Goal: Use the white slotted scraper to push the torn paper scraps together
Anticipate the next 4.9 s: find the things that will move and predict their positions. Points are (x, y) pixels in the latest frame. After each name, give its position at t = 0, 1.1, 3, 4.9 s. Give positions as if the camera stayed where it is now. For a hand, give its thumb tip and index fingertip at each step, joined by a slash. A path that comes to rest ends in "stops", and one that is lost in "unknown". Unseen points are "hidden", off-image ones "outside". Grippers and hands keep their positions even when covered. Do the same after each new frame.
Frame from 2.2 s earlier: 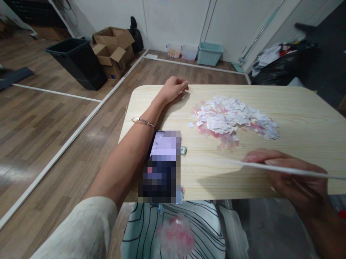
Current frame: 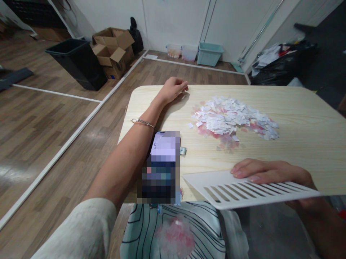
white slotted scraper: hidden (253, 217) (255, 175) (289, 136)

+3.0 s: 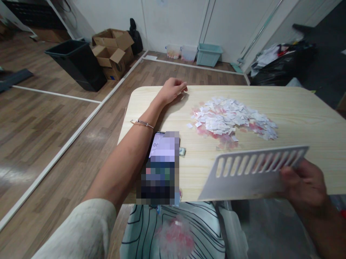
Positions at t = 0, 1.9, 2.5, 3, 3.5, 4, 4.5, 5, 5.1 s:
white slotted scraper: (253, 175) (287, 136) (280, 146) (269, 147) (268, 140) (262, 146) (265, 141) (263, 144) (263, 144)
right hand: (275, 162)/(264, 158) (297, 146)/(307, 149) (286, 152)/(295, 156) (272, 153)/(282, 154) (272, 146)/(279, 143) (265, 151)/(273, 151) (269, 149)/(275, 147) (267, 150)/(272, 149) (267, 150)/(273, 149)

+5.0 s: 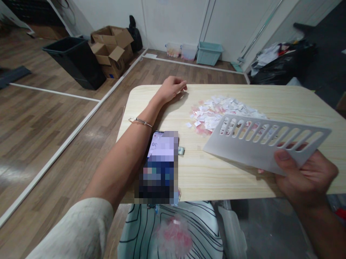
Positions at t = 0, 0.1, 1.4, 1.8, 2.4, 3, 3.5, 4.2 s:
white slotted scraper: (262, 144) (262, 144) (257, 151) (252, 156) (244, 163) (229, 164) (229, 168) (236, 163)

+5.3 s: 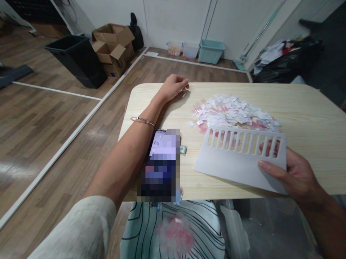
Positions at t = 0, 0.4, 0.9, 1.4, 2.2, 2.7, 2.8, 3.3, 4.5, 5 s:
right hand: (253, 160)/(249, 147) (256, 157)/(252, 143) (257, 157)/(255, 143) (257, 157)/(259, 143) (261, 150)/(264, 150) (257, 152)/(259, 151) (257, 152)/(259, 151) (257, 154)/(258, 152) (256, 154)/(253, 146) (256, 155)/(253, 145)

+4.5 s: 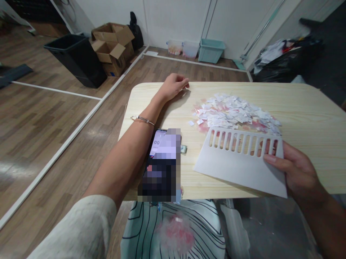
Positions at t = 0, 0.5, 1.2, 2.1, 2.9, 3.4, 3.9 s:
white slotted scraper: (242, 160) (241, 161) (247, 162) (253, 176) (237, 182) (244, 178) (264, 156)
right hand: (256, 153)/(254, 146) (257, 154)/(253, 145) (263, 148)/(261, 145) (261, 154)/(265, 163) (253, 164)/(260, 177) (265, 161)/(256, 166) (281, 158)/(278, 154)

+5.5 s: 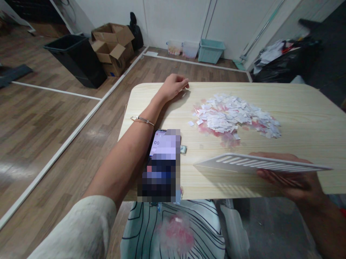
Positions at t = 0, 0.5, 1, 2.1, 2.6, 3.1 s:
white slotted scraper: (258, 164) (260, 164) (274, 142) hidden (263, 169) (247, 177)
right hand: (257, 177)/(260, 160) (257, 179)/(260, 159) (269, 151)/(284, 148) unknown

